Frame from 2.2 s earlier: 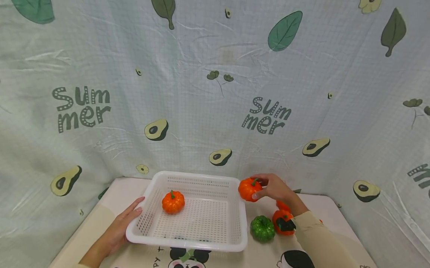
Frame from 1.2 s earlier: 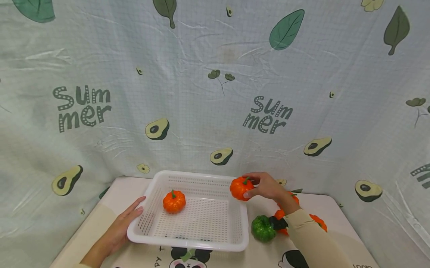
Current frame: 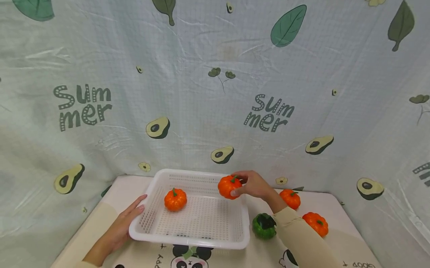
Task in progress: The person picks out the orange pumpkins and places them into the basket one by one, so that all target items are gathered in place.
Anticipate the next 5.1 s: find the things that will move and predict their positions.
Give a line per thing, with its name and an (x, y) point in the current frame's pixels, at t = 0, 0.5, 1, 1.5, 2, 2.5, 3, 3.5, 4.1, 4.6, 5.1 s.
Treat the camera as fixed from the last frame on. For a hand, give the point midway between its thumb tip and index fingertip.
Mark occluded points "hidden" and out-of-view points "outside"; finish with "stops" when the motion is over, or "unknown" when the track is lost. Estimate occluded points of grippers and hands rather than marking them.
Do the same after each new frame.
small orange pumpkin: (230, 187) (224, 188) (218, 189) (215, 190) (212, 191) (209, 192) (207, 193) (204, 194) (203, 194) (202, 196) (201, 197)
right hand: (227, 186) (221, 186) (216, 187) (211, 188) (208, 189) (206, 191) (204, 190) (202, 191) (199, 192) (199, 194) (197, 195)

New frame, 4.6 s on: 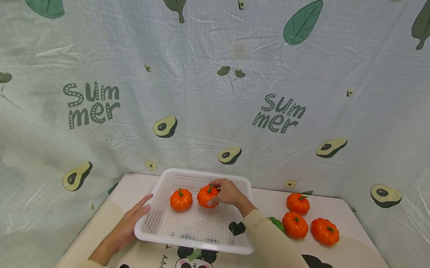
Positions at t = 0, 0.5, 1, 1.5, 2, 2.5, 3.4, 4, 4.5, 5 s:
right hand: (205, 195) (203, 196) (202, 199) (206, 195) (214, 190) (221, 187) (239, 187) (255, 189) (271, 195) (289, 206)

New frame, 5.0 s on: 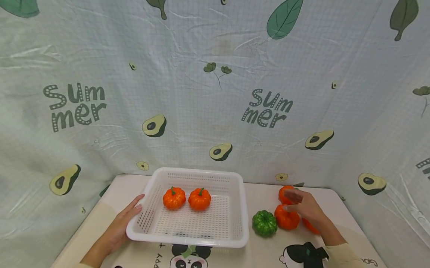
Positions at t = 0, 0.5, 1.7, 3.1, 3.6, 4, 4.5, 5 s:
orange pumpkin: (287, 217) (287, 217) (288, 213) (278, 203) (272, 202) (267, 201) (259, 199) (248, 199)
right hand: (280, 199) (281, 209) (281, 208) (271, 199) (265, 199) (261, 197) (255, 196) (245, 195)

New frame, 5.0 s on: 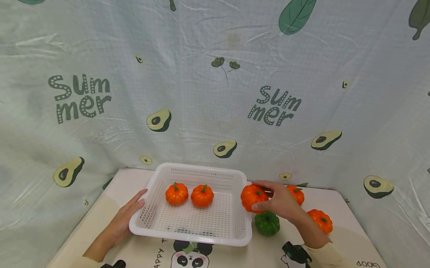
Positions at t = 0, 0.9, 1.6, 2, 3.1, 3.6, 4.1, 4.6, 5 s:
orange pumpkin: (255, 199) (239, 197) (227, 199) (221, 200) (203, 203) (194, 206) (186, 208) (181, 208) (178, 209)
right hand: (248, 194) (233, 193) (220, 196) (213, 196) (196, 201) (186, 205) (179, 206) (174, 206) (172, 208)

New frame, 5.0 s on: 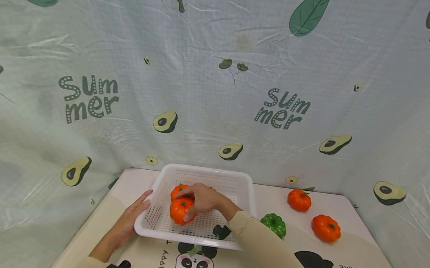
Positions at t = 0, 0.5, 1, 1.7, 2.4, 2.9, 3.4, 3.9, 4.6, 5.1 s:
orange pumpkin: (183, 211) (179, 213) (175, 214) (172, 217) (170, 220) stops
right hand: (176, 209) (173, 211) (169, 213) (165, 215) (163, 218) (162, 217) (168, 207) (193, 194) (226, 187) (250, 187)

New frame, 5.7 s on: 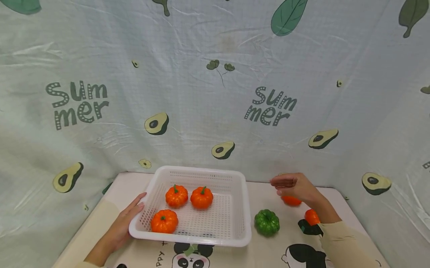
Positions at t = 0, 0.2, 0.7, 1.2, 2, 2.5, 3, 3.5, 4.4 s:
orange pumpkin: (314, 218) (314, 218) (314, 218) (314, 218) (318, 219) (317, 218) (314, 216) (310, 213) (298, 209)
right hand: (271, 186) (280, 186) (298, 193) (314, 204) (310, 215) (310, 214) (307, 213) (303, 212) (292, 209)

